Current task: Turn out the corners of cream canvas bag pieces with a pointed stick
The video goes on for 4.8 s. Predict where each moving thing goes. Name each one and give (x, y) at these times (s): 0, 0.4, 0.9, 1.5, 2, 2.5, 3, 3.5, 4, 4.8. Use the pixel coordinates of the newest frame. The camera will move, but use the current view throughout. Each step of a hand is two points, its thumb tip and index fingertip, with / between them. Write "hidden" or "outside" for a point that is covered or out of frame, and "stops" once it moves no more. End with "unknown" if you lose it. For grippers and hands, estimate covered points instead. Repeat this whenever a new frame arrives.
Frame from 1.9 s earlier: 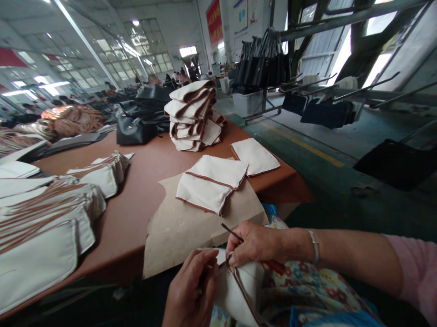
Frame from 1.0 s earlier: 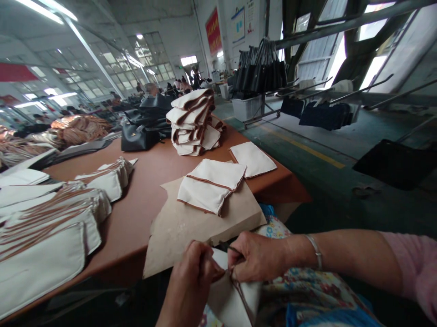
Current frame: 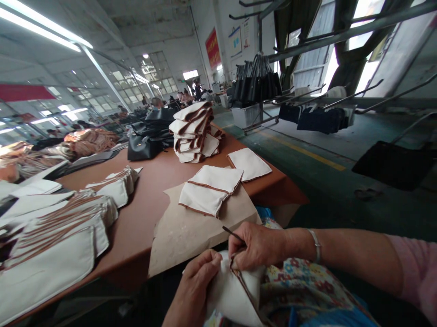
cream canvas bag piece with brown trim: (234, 291) (238, 295) (241, 306) (240, 295) (242, 289) (243, 286) (240, 284) (235, 294) (242, 297) (242, 300)
pointed stick with red handle: (244, 243) (245, 240) (257, 257) (265, 245) (254, 243) (255, 236) (255, 237) (253, 235) (254, 237) (251, 249)
left hand: (222, 256)/(221, 270) (237, 266)/(232, 282) (240, 272)/(233, 284) (232, 266)/(225, 281) (231, 271)/(225, 287) (227, 269)/(222, 279) (234, 267)/(231, 278) (224, 263)/(234, 278) (233, 273)/(234, 276) (225, 277)/(236, 283)
right hand: (237, 271)/(233, 267) (235, 267)/(232, 263) (251, 284)/(238, 277) (249, 255)/(242, 261) (243, 275)/(240, 273) (244, 253)/(244, 258) (243, 260)/(239, 263) (247, 265)/(245, 263) (245, 258)/(246, 260) (243, 282)/(236, 276)

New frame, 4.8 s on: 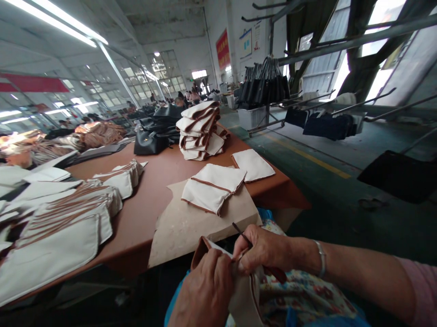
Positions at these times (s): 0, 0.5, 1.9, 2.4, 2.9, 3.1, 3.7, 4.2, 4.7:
cream canvas bag piece with brown trim: (239, 292) (242, 292) (238, 284) (240, 285) (242, 283) (243, 283) (239, 284) (240, 296) (239, 274)
pointed stick with red handle: (251, 245) (250, 244) (250, 236) (252, 239) (255, 236) (254, 234) (253, 234) (252, 242) (256, 220)
left hand: (224, 270)/(234, 276) (228, 258)/(229, 270) (239, 252)/(231, 270) (244, 266)/(234, 278) (246, 261)/(239, 277) (242, 261)/(241, 272) (236, 264)/(233, 273) (241, 272)/(231, 281) (230, 275)/(212, 280)
right hand: (242, 276)/(234, 270) (243, 271)/(241, 271) (238, 256)/(245, 258) (249, 273)/(248, 269) (248, 265)/(249, 263) (247, 262)/(245, 261) (246, 259)/(240, 259) (241, 272)/(239, 272) (243, 234)/(237, 243)

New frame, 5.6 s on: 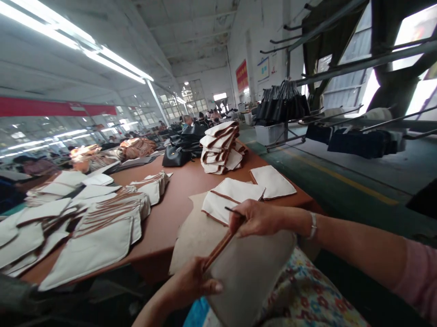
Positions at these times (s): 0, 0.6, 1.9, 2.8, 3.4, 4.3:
cream canvas bag piece with brown trim: (247, 271) (251, 295) (252, 280) (257, 288) (253, 283) (253, 288)
pointed stick with red handle: (243, 216) (246, 246) (254, 235) (260, 244) stops
left hand: (227, 286)/(221, 283) (237, 301)/(232, 283) (242, 261)/(244, 266) (238, 266)/(243, 269) (241, 256)/(237, 267) (243, 259)/(242, 270)
right hand: (241, 240)/(234, 234) (239, 292)/(233, 269) (242, 246)/(243, 250) (249, 262)/(245, 263) (245, 251)/(256, 257) (249, 259)/(245, 258)

